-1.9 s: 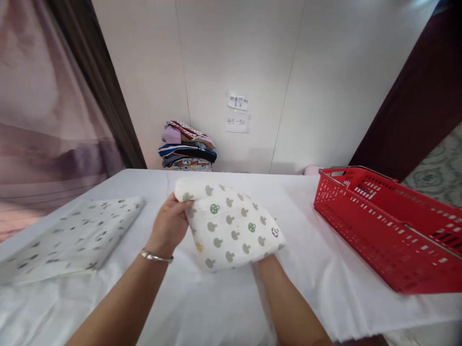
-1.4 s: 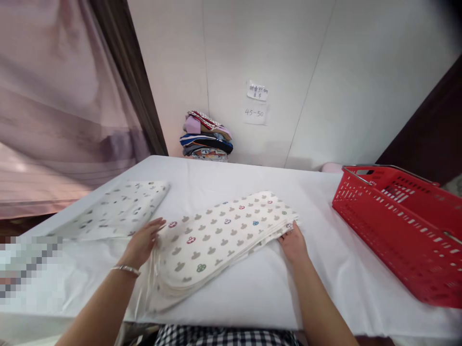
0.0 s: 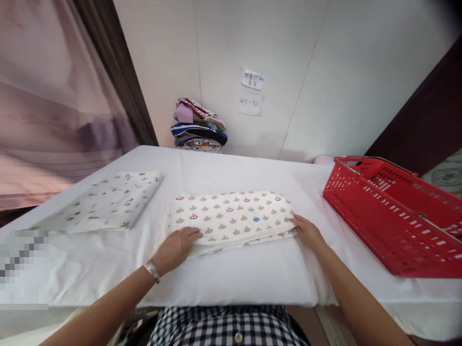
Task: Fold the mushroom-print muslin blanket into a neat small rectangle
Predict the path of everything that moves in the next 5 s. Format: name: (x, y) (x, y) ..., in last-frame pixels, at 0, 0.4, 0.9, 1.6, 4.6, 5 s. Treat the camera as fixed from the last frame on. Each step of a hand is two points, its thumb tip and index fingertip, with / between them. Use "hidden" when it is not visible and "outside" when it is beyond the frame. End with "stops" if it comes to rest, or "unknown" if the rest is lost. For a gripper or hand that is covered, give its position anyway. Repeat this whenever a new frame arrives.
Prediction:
white mushroom-print muslin blanket: (227, 219) (232, 219) (226, 220) (229, 200) (243, 231) (238, 228)
left hand: (190, 242)/(201, 236) (158, 227)/(166, 215) (171, 209)/(177, 202) (186, 123)/(183, 125) unknown
right hand: (297, 225)/(290, 220) (319, 230)/(314, 220) (293, 245)/(289, 230) (293, 146)/(290, 143) (342, 228)/(344, 210) (275, 188)/(270, 185)

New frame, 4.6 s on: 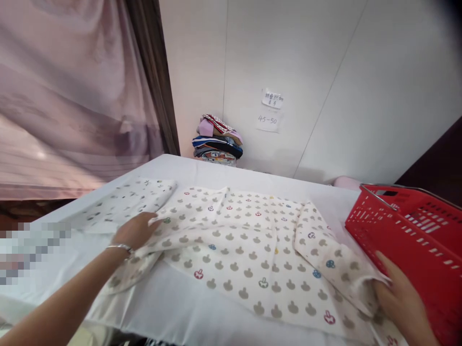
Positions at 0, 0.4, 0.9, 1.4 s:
white mushroom-print muslin blanket: (249, 255) (244, 251) (240, 247) (244, 252)
right hand: (374, 277)/(377, 253) (289, 211)/(283, 207) (279, 200)/(278, 202) (291, 212)/(291, 214)

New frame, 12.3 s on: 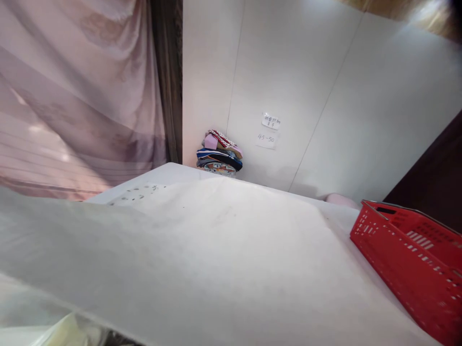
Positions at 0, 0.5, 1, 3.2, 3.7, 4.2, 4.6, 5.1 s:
white mushroom-print muslin blanket: hidden hidden (248, 215) (243, 248) (235, 244) (239, 246) (229, 234) (222, 237)

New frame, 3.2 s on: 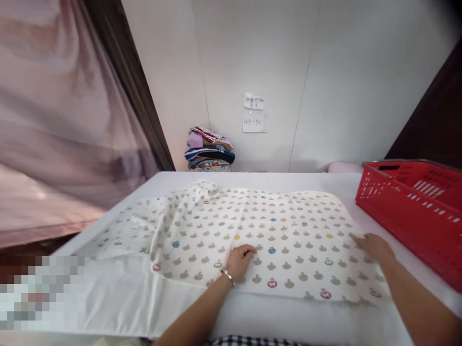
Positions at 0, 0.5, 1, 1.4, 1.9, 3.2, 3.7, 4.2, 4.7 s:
white mushroom-print muslin blanket: (253, 238) (244, 237) (248, 239) (231, 233) (224, 237) (219, 236) (219, 235) stops
left hand: (251, 254)/(258, 254) (247, 231)/(250, 229) (252, 228)/(254, 227) (245, 229)/(255, 231) (228, 228)/(232, 225) (229, 230)/(235, 235) (230, 233)/(236, 224) (231, 232)/(237, 225) (234, 234)/(241, 224)
right hand: (356, 235)/(360, 236) (356, 238)/(357, 235) (356, 231)/(355, 229) (284, 282)/(281, 280) (260, 257)/(256, 258) unknown

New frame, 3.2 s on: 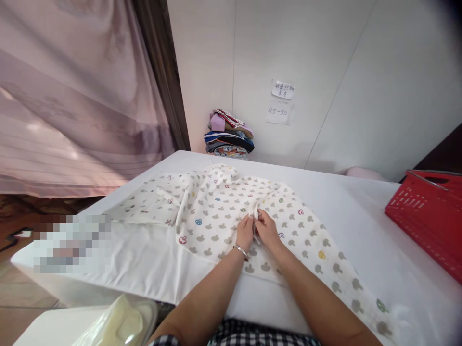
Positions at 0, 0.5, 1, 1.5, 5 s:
white mushroom-print muslin blanket: (242, 219) (242, 218) (244, 218) (245, 216) (321, 255)
left hand: (253, 215)/(257, 221) (255, 218)/(259, 211) (256, 217)/(261, 212) (261, 220)/(265, 211) (224, 197)/(213, 200)

